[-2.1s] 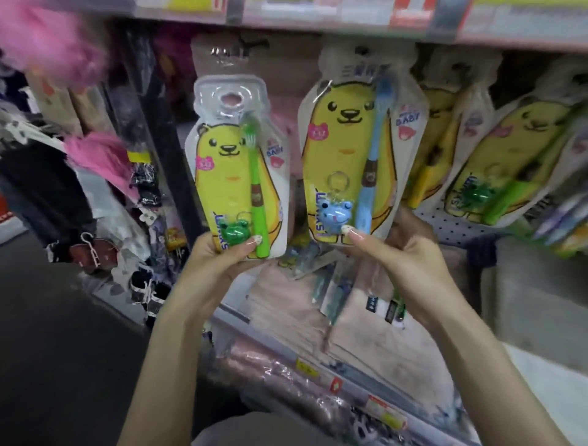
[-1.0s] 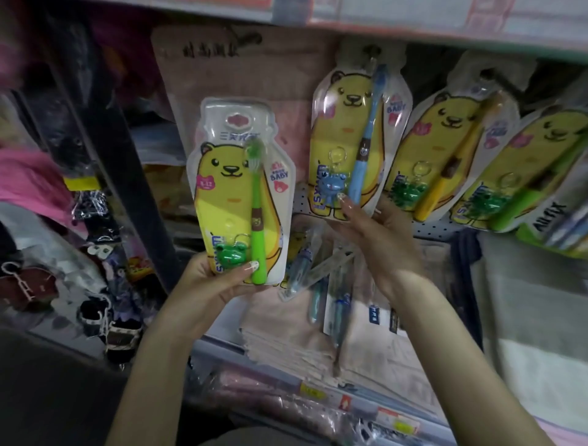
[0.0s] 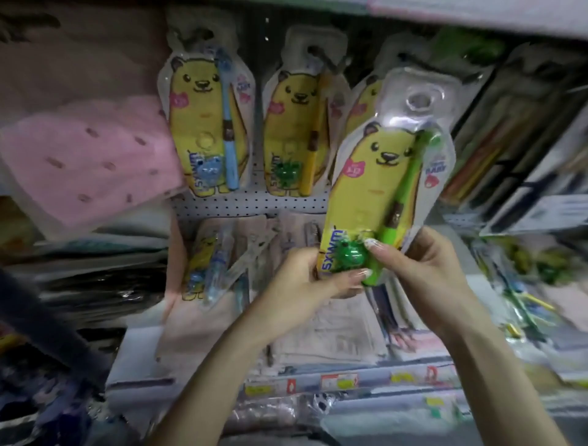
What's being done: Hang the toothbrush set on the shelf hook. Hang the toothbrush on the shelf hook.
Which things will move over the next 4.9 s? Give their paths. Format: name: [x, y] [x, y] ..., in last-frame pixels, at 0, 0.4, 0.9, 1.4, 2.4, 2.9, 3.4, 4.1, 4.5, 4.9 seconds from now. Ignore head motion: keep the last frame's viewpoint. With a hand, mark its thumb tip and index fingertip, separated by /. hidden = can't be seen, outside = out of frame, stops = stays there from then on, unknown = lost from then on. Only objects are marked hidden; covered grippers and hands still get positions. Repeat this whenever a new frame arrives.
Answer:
green children's toothbrush in bear pack: [386, 179] [434, 166] [438, 166] [419, 159] [384, 138] stops
green and black toothbrush in slim pack: [331, 278] [331, 278] [331, 278] [331, 278] [331, 278] [313, 255] [334, 260] [226, 265] [206, 267] [219, 269]
left hand: [363, 275]/[371, 262] [405, 254]/[418, 239] [410, 256]/[426, 243] [398, 241]/[410, 227] [268, 274]/[272, 280] [248, 275]/[256, 281] [264, 263]/[275, 266] [233, 268]/[243, 263] [218, 274]/[230, 271] [227, 273]/[237, 268]
right hand: [372, 249]/[363, 233] [425, 216]/[422, 189] [433, 218]/[425, 195] [419, 204]/[406, 191] [347, 284]/[347, 279] [307, 275]/[312, 272] [330, 288]/[328, 287] [309, 274]/[310, 265] [287, 266]/[292, 274] [281, 268]/[285, 275]

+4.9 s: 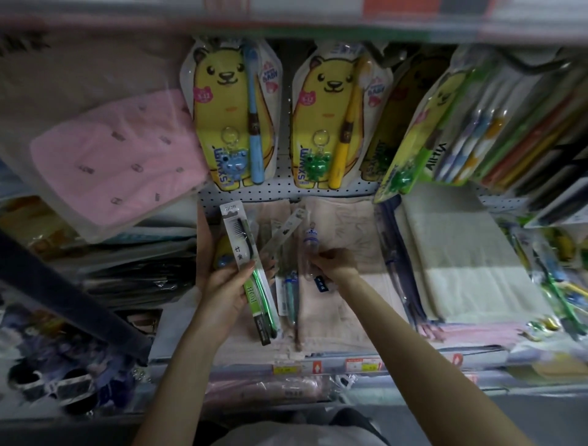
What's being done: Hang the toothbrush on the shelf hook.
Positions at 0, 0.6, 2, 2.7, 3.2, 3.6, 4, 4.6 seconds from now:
green and black toothbrush in slim pack: [251, 272] [281, 284] outside outside outside outside outside outside
pink toothbrush in clear tube: [311, 239] [333, 259] outside outside outside outside outside outside
left hand: [254, 265]/[263, 259] [284, 275]/[294, 273] outside outside outside outside outside outside
right hand: [306, 256]/[310, 263] [335, 288]/[334, 287] outside outside outside outside outside outside

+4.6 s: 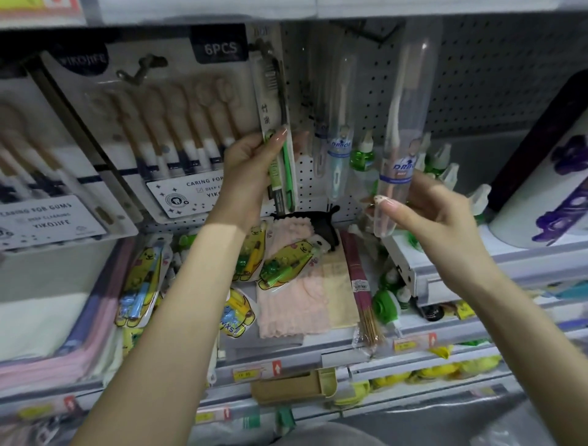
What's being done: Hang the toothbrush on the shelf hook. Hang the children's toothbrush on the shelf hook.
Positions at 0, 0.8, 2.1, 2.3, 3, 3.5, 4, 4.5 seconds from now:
green and black toothbrush in slim pack: [276, 129] [276, 130] [271, 148] stops
pink toothbrush in clear tube: [406, 129] [390, 136] [363, 145] [353, 135] [333, 148] stops
left hand: [285, 134]/[295, 134] [294, 181]/[299, 178] [279, 197]/[289, 207] [263, 208]/[278, 218] [230, 248]/[258, 260] [196, 303]/[219, 303] [130, 323]/[154, 320] [120, 303]/[145, 302]
right hand: [383, 201]/[376, 176] [373, 211]/[370, 186] [355, 190]/[350, 189] [344, 185]/[335, 187] [324, 200]/[324, 205] [313, 274]/[316, 281] [286, 275]/[286, 288] [293, 265]/[291, 264]

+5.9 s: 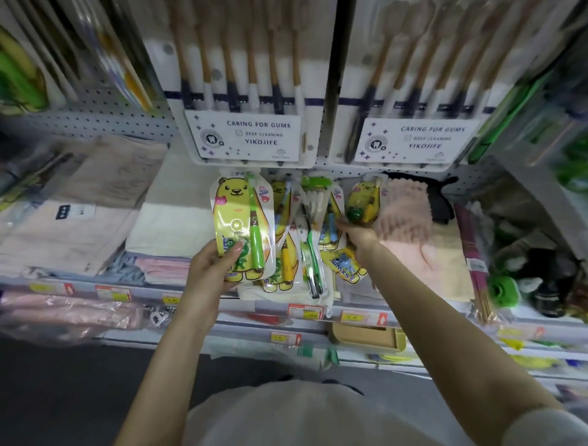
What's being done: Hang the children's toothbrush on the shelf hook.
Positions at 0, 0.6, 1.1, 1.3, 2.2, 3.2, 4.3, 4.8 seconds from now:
green children's toothbrush in bear pack: [243, 228] [245, 226] [278, 233] [294, 235] [73, 361] outside outside [1, 24]
blue children's toothbrush in bear pack: [332, 221] [334, 220] [377, 230] [404, 231] [176, 294] [2, 95] [77, 108] [54, 97]
left hand: [242, 244]/[246, 237] [244, 243]/[248, 235] [277, 248]/[277, 238] [295, 256]/[290, 243] [122, 383]/[130, 355] outside outside [7, 66]/[20, 70]
right hand: [329, 221]/[342, 223] [328, 220]/[339, 215] [380, 241]/[394, 233] [406, 246]/[417, 242] [205, 315]/[196, 290] [21, 171]/[43, 133] [100, 173]/[102, 125] [54, 162]/[74, 119]

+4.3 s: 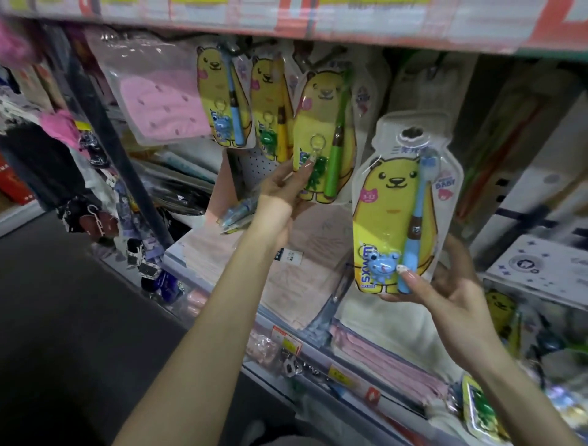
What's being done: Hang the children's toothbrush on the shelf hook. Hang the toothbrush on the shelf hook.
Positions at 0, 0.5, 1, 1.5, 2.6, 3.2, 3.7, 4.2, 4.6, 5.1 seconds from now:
green children's toothbrush in bear pack: [331, 129] [340, 120] [340, 113] stops
blue children's toothbrush in bear pack: [404, 207] [369, 184] [272, 152] [139, 100] [161, 95] [213, 93] [213, 84] stops
left hand: [315, 162]/[312, 159] [323, 148]/[329, 151] [243, 165]/[264, 173] [150, 134]/[159, 128] [164, 118]/[173, 113] [222, 97]/[224, 97] [224, 170]/[231, 174] [223, 221]/[232, 223] [228, 208]/[230, 204] [238, 217]/[235, 212]
right hand: [409, 274]/[425, 229] [364, 249]/[392, 214] [275, 213]/[305, 181] [177, 170]/[190, 156] [183, 157]/[194, 149] [225, 126]/[228, 123] [243, 204]/[243, 207] [268, 243]/[267, 243] [282, 260]/[280, 257] [280, 263]/[278, 259]

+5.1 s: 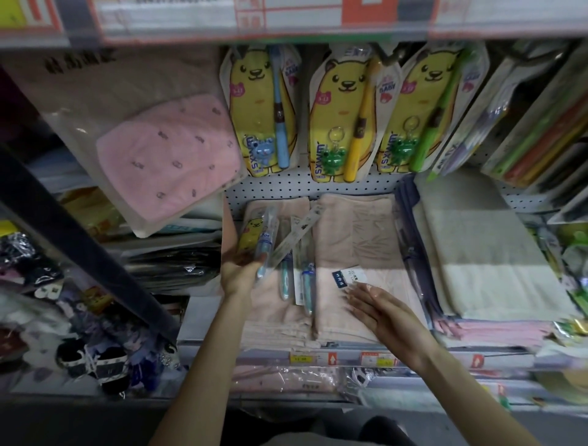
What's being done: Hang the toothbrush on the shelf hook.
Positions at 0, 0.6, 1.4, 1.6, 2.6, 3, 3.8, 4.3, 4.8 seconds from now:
blue toothbrush in clear tube: [266, 242] [266, 250] [394, 285] [413, 291] [423, 296] [421, 293] outside outside outside
yellow and black toothbrush in slim pack: [292, 239] [292, 239] [292, 239] [294, 235] [291, 248] [347, 271] outside outside outside
left hand: [265, 259]/[250, 254] [267, 271]/[262, 276] [282, 254]/[284, 252] [281, 225]/[282, 226] [300, 243]/[296, 227] [344, 257]/[355, 258] outside outside outside
right hand: [371, 290]/[354, 286] [369, 293]/[353, 287] [393, 279]/[378, 269] [409, 290]/[391, 276] [425, 292]/[403, 280] [413, 282]/[390, 277] outside outside outside

